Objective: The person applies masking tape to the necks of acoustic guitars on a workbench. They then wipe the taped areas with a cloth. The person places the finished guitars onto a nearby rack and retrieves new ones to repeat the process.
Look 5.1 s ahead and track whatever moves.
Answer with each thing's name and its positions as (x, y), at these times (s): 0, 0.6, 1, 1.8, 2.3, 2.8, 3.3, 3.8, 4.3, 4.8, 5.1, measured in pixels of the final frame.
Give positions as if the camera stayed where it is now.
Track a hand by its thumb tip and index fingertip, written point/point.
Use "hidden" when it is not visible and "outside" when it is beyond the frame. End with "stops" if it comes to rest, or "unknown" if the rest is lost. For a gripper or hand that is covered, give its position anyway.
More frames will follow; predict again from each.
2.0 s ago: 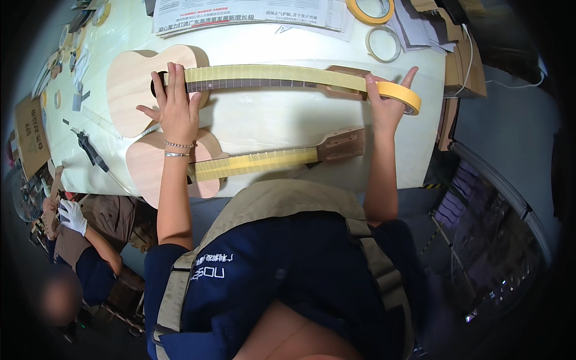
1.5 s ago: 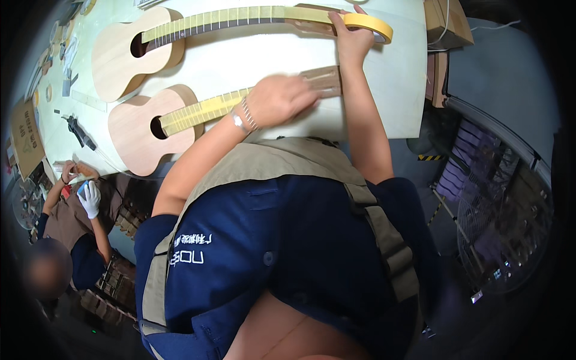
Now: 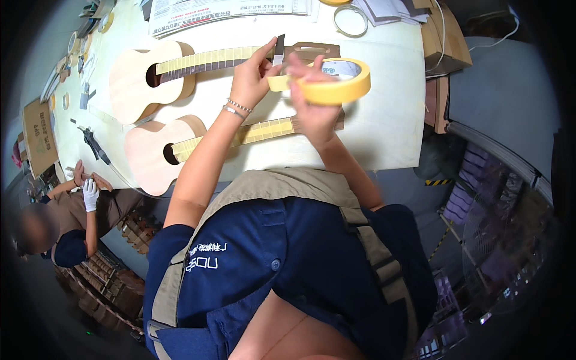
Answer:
wooden ukulele with taped fretboard: (193, 67) (193, 67) (193, 67) (193, 67) (193, 67) (193, 67) (193, 67) (193, 67) (192, 66) (179, 65) (187, 64)
yellow masking tape roll: (334, 81) (356, 73) (366, 66) (360, 63) (357, 65) (356, 65) (323, 73) (386, 92) stops
small metal blade: (279, 51) (276, 93) (276, 93) (276, 93) (288, 90) (278, 63) (280, 62) (283, 99) stops
flat blue-gray sanding stick: hidden hidden hidden hidden hidden hidden hidden outside outside (141, 94) (136, 94)
left hand: (279, 69)/(274, 40) (213, 74)/(212, 77) (166, 73)/(163, 73) (193, 92)/(166, 68) (290, 95)/(288, 85) (281, 66)/(274, 44) (281, 65)/(275, 44) (298, 64)/(292, 28) (155, 72)/(137, 63) stops
right hand: (291, 82)/(304, 73) (378, 81)/(378, 53) (325, 59)/(372, 32) (328, 55)/(382, 43) (325, 54)/(361, 39) (323, 55)/(329, 52) (304, 104)/(307, 86) (296, 66)/(301, 42) outside (188, 81)/(169, 80) (174, 83)/(168, 77)

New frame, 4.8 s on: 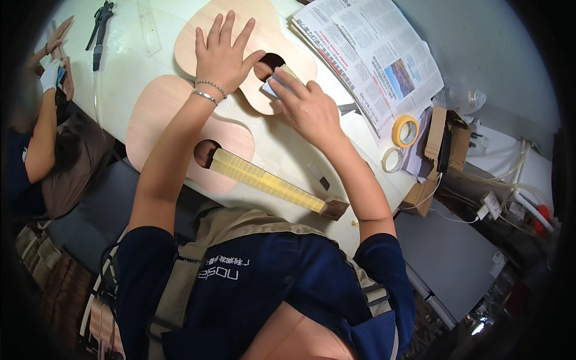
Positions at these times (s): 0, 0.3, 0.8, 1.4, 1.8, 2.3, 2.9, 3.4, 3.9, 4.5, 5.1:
flat blue-gray sanding stick: (273, 87) (261, 75) (272, 67) (350, 103) (219, 170) (208, 163) (286, 144) (349, 121) (384, 131) (384, 131) (382, 117)
newspaper sheet: (371, 58) (371, 58) (371, 58) (371, 58) (371, 58) (371, 58) (371, 58) (371, 58) (371, 58) (371, 58) (382, 59)
left hand: (259, 50)/(254, 20) (260, 53)/(254, 22) (261, 50)/(257, 22) (273, 65)/(266, 65) (191, 98)/(206, 94) (183, 119)/(195, 111) (211, 138)/(210, 139) (209, 140)/(205, 141) (138, 139)/(139, 140) (121, 120)/(120, 118) (363, 75)/(386, 75)
right hand: (284, 104)/(273, 84) (271, 90)/(269, 77) (275, 76)/(278, 70) (347, 108)/(350, 97) (238, 168)/(227, 155) (227, 162)/(220, 153) (289, 151)/(286, 139) (343, 129)/(348, 118) (274, 185)/(283, 162) (282, 181)/(289, 169) (367, 131)/(378, 126)

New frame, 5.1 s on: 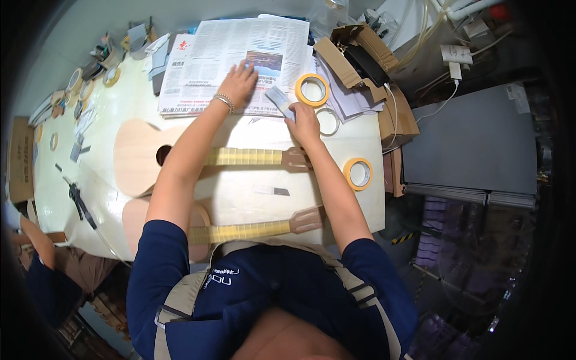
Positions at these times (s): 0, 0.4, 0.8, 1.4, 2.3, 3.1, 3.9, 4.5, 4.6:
flat blue-gray sanding stick: (281, 102) (283, 107) hidden hidden (282, 109) (282, 109) (282, 109) (298, 105) (306, 107)
newspaper sheet: (236, 67) (229, 51) (260, 130) (270, 229) (169, 156) stops
newspaper sheet: hidden hidden (219, 93) (219, 93) (219, 93) (219, 93) (219, 93) (227, 81) (227, 83)
left hand: (243, 90)/(256, 71) (216, 50)/(220, 42) (227, 158)/(228, 148) (266, 254)/(273, 209) (173, 149)/(166, 114) (170, 167)/(170, 157) (155, 146)/(159, 145) (260, 114)/(263, 99) (259, 116)/(259, 106)
right hand: (288, 121)/(291, 110) (288, 127)/(293, 114) (274, 149)/(273, 142) (258, 213)/(242, 214) (257, 145)/(253, 143) (257, 147)/(252, 144) (254, 146)/(252, 142) (295, 119)/(304, 112) (299, 119)/(309, 114)

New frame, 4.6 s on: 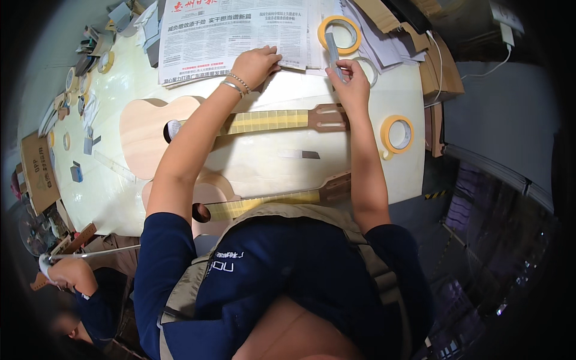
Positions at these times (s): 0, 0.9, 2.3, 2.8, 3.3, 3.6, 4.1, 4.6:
wooden ukulele with taped fretboard: (211, 125) (211, 125) (211, 125) (211, 125) (211, 125) (211, 125) (224, 117) (143, 131)
wooden ukulele with taped fretboard: (234, 209) (234, 209) (234, 209) (234, 209) (234, 209) (234, 209) (234, 209) (275, 249)
flat blue-gray sanding stick: (335, 57) hidden (298, 70) stops
newspaper sheet: (234, 38) (244, 95) (203, 217) (202, 205) (202, 206) (202, 205) (205, 208) (233, 264)
left hand: (278, 69)/(278, 58) (243, 122)/(260, 107) (209, 222)/(201, 198) (201, 189)/(192, 158) (217, 211)/(212, 206) (219, 216)/(213, 206) (229, 133)/(227, 117) (180, 91)/(169, 57)
right hand: (327, 71)/(339, 65) (275, 87)/(269, 68) (262, 175)/(265, 172) (263, 174)/(268, 172) (265, 174)/(269, 173) (264, 174)/(268, 172) (276, 219)/(274, 217) (347, 219)/(342, 207)

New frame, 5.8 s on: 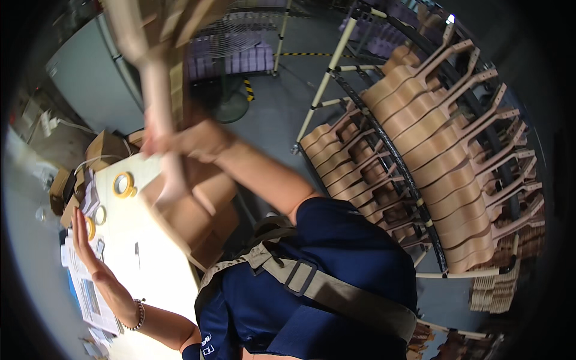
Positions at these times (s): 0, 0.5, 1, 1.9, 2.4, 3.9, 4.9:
wooden ukulele with taped fretboard: (203, 175) (365, 55) (378, 48) (379, 46) (377, 42) stops
wooden ukulele with taped fretboard: (176, 184) (381, 68) (391, 56) (390, 57) (388, 49) stops
wooden ukulele with dark fretboard: hidden hidden hidden hidden hidden (139, 287) (164, 282)
wooden ukulele with dark fretboard: hidden hidden hidden hidden hidden (158, 288) (172, 283)
left hand: (95, 277)/(77, 212) (213, 112)/(207, 98) (226, 108)/(217, 104) (258, 101)/(247, 98) (257, 135)/(243, 127) unknown
right hand: (152, 154)/(148, 135) (390, 24)/(397, 27) (400, 24)/(408, 27) (393, 26)/(396, 35) (406, 38)/(429, 46) (154, 233)/(156, 237) (174, 279)/(165, 277)

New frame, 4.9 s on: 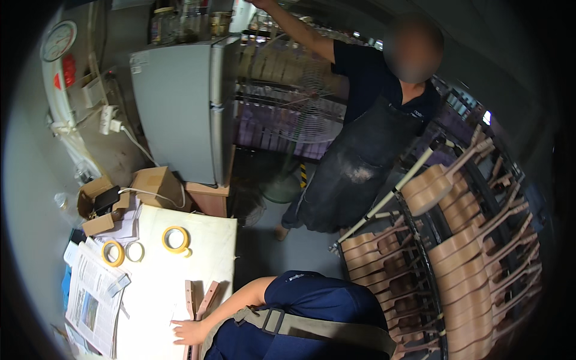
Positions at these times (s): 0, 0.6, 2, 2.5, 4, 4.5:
yellow masking tape roll: (176, 239) (176, 239) (169, 244) (162, 297) (197, 265) (197, 269)
wooden ukulele with dark fretboard: (189, 346) outside (134, 353) stops
wooden ukulele with dark fretboard: (196, 349) outside outside stops
right hand: (198, 345)/(187, 341) (211, 353)/(195, 340) (169, 251)/(170, 246) (171, 310)/(158, 290) (194, 280)/(185, 250) (192, 284)/(186, 269)

